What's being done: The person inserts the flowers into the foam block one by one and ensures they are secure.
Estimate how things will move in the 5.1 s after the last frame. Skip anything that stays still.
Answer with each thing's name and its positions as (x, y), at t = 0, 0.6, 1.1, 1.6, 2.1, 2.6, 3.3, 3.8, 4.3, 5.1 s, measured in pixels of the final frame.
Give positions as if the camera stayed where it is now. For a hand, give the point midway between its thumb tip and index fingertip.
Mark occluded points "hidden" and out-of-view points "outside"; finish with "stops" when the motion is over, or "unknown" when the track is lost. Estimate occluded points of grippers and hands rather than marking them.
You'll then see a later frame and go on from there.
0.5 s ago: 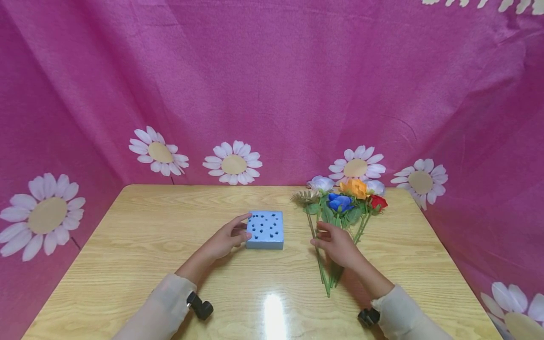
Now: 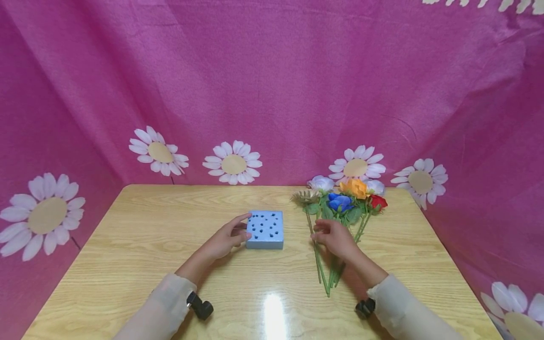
beige gerbera daisy with stem: (310, 218) (309, 217) (309, 216) (308, 213) (307, 213) (304, 211) (301, 211) (300, 209) (301, 203) (301, 190)
right hand: (315, 226) (312, 225) (313, 223) (312, 218) (308, 215) (305, 217) (302, 223) (301, 223) (301, 221) (299, 210)

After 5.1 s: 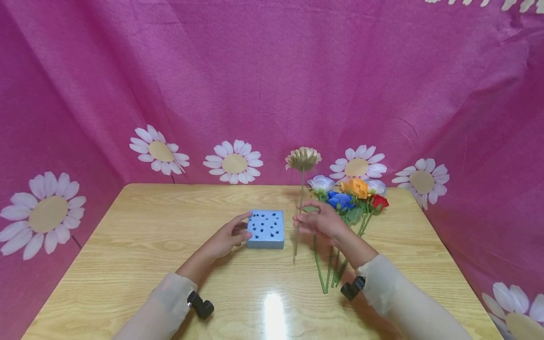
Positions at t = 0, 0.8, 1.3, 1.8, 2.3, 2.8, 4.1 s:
beige gerbera daisy with stem: (302, 190) (295, 174) (286, 166) (278, 159) (271, 156) (265, 158) (261, 172)
right hand: (300, 210) (292, 197) (283, 191) (273, 185) (266, 182) (262, 183) (260, 197)

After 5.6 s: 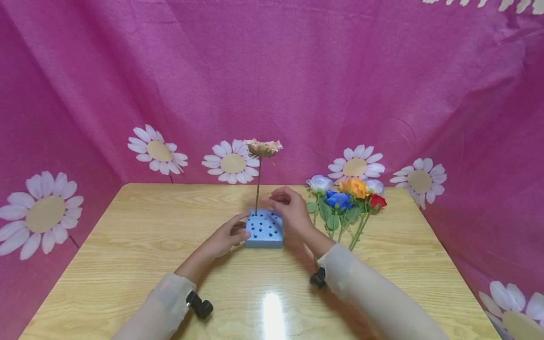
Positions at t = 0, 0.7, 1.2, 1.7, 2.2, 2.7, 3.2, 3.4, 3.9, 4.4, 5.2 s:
right hand: (273, 197) (292, 204) (304, 207) (312, 212) (316, 219) (315, 224) (314, 226) (314, 227) (315, 228) (315, 223) (308, 221)

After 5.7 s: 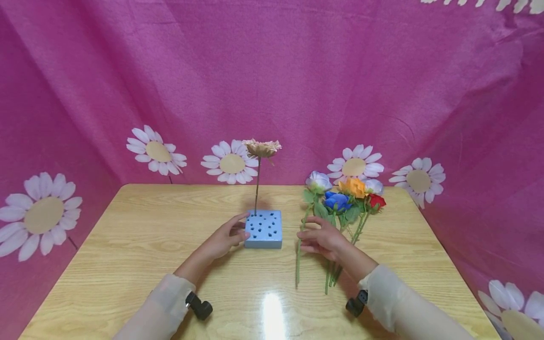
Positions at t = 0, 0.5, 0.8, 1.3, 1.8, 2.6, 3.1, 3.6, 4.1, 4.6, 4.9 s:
white-lavender rose with stem: (306, 215) (305, 209) (305, 198) (303, 177) (297, 161) (287, 145) (282, 141) (279, 141) (278, 145) stops
right hand: (304, 224) (300, 226) (300, 224) (298, 207) (290, 194) (280, 185) (275, 181) (274, 181) (272, 186) (270, 194) (269, 198)

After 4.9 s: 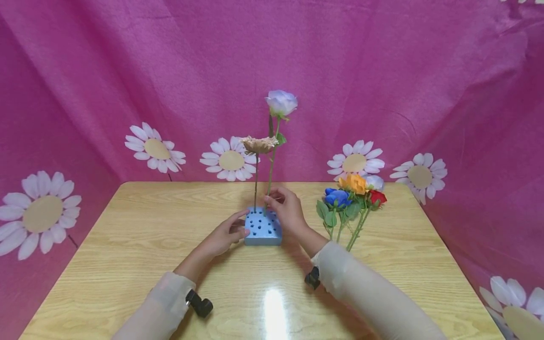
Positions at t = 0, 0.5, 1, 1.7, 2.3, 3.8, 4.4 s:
right hand: (268, 195) (267, 198) (267, 200) (269, 199) (277, 199) (306, 213) (317, 217)

